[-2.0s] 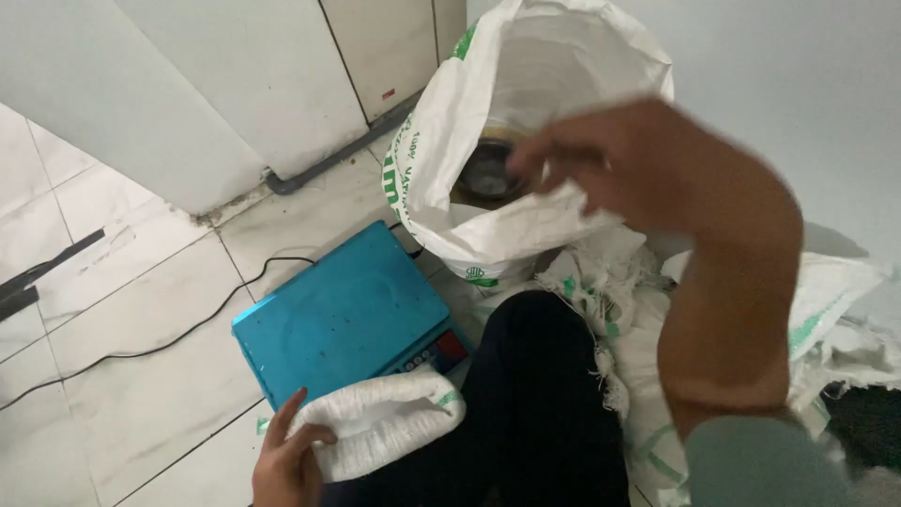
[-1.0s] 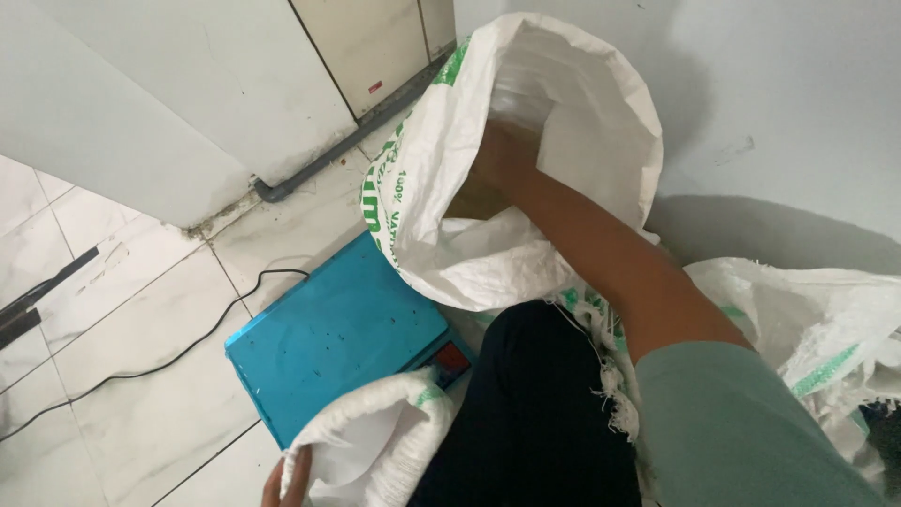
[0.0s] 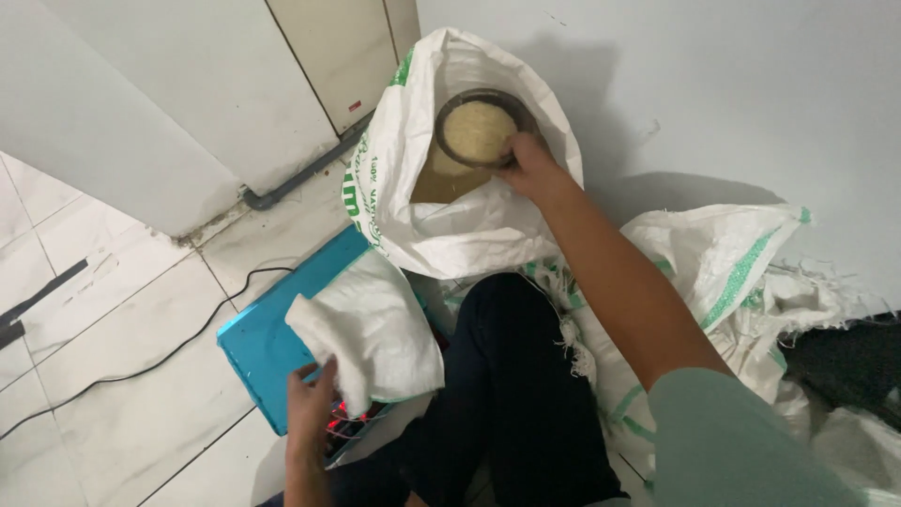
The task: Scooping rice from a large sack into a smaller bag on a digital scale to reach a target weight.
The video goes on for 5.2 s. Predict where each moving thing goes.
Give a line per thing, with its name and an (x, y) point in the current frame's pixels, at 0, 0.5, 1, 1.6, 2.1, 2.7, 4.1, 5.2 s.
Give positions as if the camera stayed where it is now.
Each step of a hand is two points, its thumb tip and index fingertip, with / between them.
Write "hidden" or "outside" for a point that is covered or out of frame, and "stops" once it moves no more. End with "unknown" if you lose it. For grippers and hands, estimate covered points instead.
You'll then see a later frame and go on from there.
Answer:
round metal bowl: (483, 130) (506, 128) (469, 145) (297, 308) (285, 263) (275, 273) (235, 301) (189, 219)
small white woven bag with rolled rim: (366, 335) (377, 323) (305, 352) (314, 392) (279, 359) (291, 358) (287, 357) (269, 332)
left hand: (332, 363)/(312, 371) (352, 360)/(346, 357) (291, 368)/(278, 342) (278, 384)/(251, 350) (275, 374)/(222, 338) (288, 368)/(233, 338) (287, 366)/(235, 337) (235, 393)/(274, 351)
right hand: (507, 150)/(497, 133) (520, 155)/(514, 135) (493, 232)/(469, 202) (331, 310)/(331, 295) (311, 280)/(307, 207) (317, 272)/(280, 217) (280, 297)/(207, 278) (214, 208)/(223, 204)

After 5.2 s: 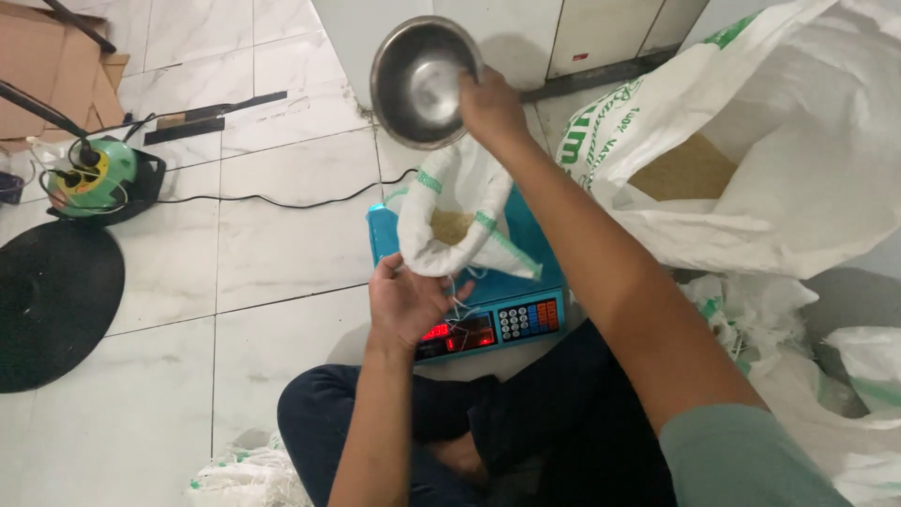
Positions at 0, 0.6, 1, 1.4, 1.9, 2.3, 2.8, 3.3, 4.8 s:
round metal bowl: (427, 82) (808, 143) (697, 145) (636, 147) (742, 130) (779, 149) (854, 125) (743, 129) (498, 195)
small white woven bag with rolled rim: (455, 218) (483, 221) (483, 221) (483, 221) (483, 221) (493, 221) (497, 227) (482, 233) (452, 243)
left hand: (399, 256)/(442, 238) (447, 265)/(410, 255) (651, 225)/(665, 222) (646, 225)/(690, 213) (461, 245)/(432, 223) (463, 252)/(454, 241) (457, 243)/(445, 239) (435, 245)/(434, 235) (434, 266)/(409, 233)
right hand: (462, 81)/(460, 82) (862, 126)/(838, 79) (677, 116)/(679, 122) (646, 140)/(647, 143) (771, 155)/(749, 150) (863, 154)/(810, 133) outside/(892, 128) (810, 210)/(778, 128) (504, 237)/(526, 192)

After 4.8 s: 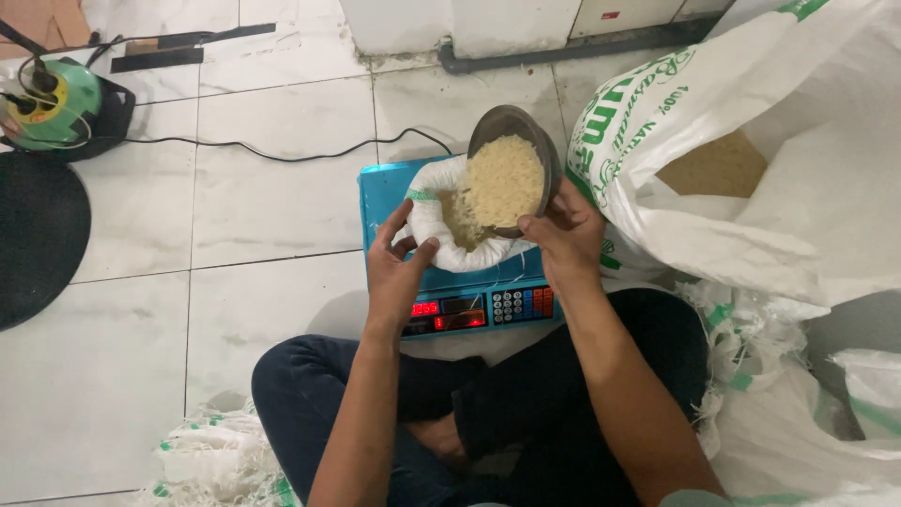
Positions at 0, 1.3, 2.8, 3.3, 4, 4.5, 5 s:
round metal bowl: (512, 169) (464, 205) (669, 126) (769, 98) (816, 121) outside (600, 129)
small white woven bag with rolled rim: (456, 218) (465, 230) (505, 211) (505, 211) (505, 211) (505, 211) (475, 214)
left hand: (435, 242)/(409, 203) (444, 239)/(411, 207) (672, 219)/(721, 198) (526, 258)/(495, 205) (445, 251)/(422, 239) (448, 252)/(430, 242) (442, 245)/(424, 229)
right hand: (515, 217)/(544, 168) (470, 250)/(493, 182) (693, 105)/(689, 116) (809, 119)/(759, 116) (852, 179)/(800, 159) outside/(879, 170) (653, 197)/(627, 161)

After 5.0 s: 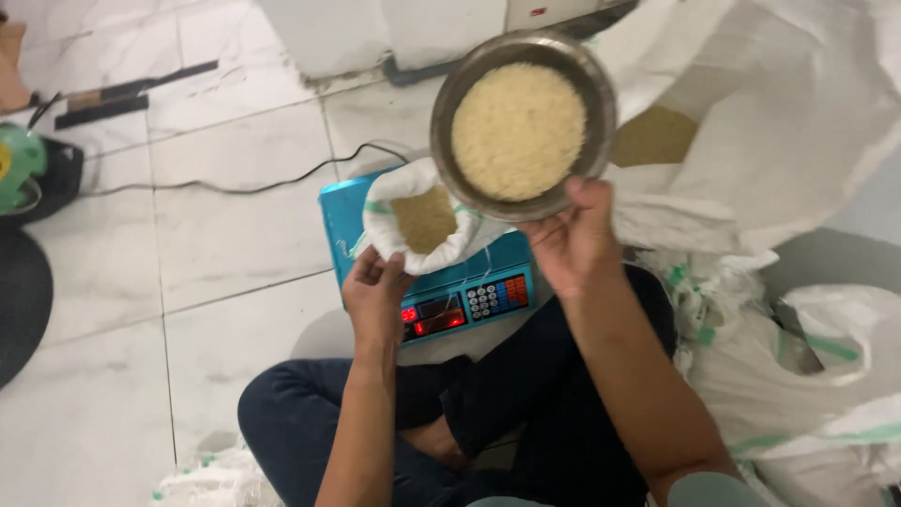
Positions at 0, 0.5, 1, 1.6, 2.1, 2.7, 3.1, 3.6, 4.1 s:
round metal bowl: (522, 125) (455, 179) (458, 178) (455, 175) (448, 177) (442, 177) (439, 179) (438, 180) (413, 207)
small white woven bag with rolled rim: (422, 218) (403, 233) (402, 230) (407, 229) (407, 231) (407, 230) (406, 232) (407, 231) (404, 247)
right hand: (578, 180)/(554, 150) (479, 215)/(486, 184) (482, 214)/(495, 177) (478, 216)/(495, 174) (466, 223)/(480, 175) (457, 223)/(473, 172) (454, 224)/(470, 170) (453, 227)/(470, 169) (438, 246)/(439, 182)

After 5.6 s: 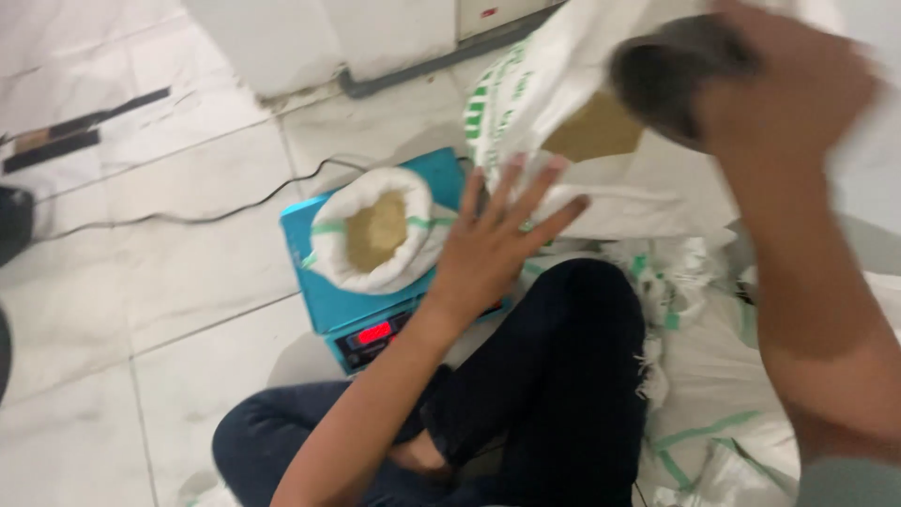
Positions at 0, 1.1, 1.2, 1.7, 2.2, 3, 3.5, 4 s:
round metal bowl: (683, 82) (566, 113) (582, 108) (651, 80) (730, 109) (362, 152) (382, 147) (370, 154)
small white woven bag with rolled rim: (374, 231) (374, 231) (374, 231) (374, 231) (374, 231) (356, 234) (356, 222) (358, 224)
left hand: (503, 224)/(566, 184) (531, 239)/(551, 220) (470, 256)/(482, 237) (350, 293)/(348, 286) (345, 285)/(321, 272) (358, 255)/(332, 252) (333, 247)/(337, 238) (332, 249)/(336, 237)
right hand: (713, 78)/(711, 17) (596, 103)/(584, 113) (620, 100)/(598, 104) (689, 112)/(669, 88) (771, 170)/(745, 114) (395, 186)/(404, 113) (422, 179)/(416, 109) (413, 180)/(394, 112)

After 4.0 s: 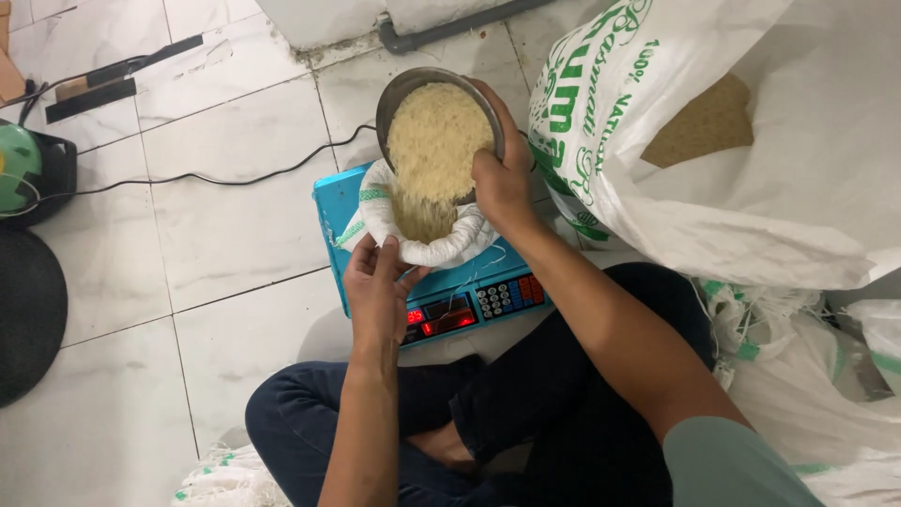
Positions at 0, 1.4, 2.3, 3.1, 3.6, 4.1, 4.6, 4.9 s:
round metal bowl: (439, 135) (427, 149) (409, 155) (440, 134) (673, 178) (736, 102) (659, 110) (637, 113)
small white woven bag with rolled rim: (422, 217) (423, 224) (419, 224) (426, 222) (437, 206) stops
left hand: (389, 240)/(391, 225) (386, 243)/(380, 235) (387, 245)/(381, 236) (346, 200)/(365, 209) (421, 233)/(378, 196) (689, 198)/(752, 176) (710, 242)/(713, 245) (679, 222)/(719, 217)
right hand: (486, 168)/(471, 86) (469, 170)/(449, 97) (454, 174)/(397, 144) (462, 124)/(496, 130) (592, 178)/(580, 107) (524, 90)/(511, 43) (593, 55)/(595, 30) (656, 67)/(658, 75)

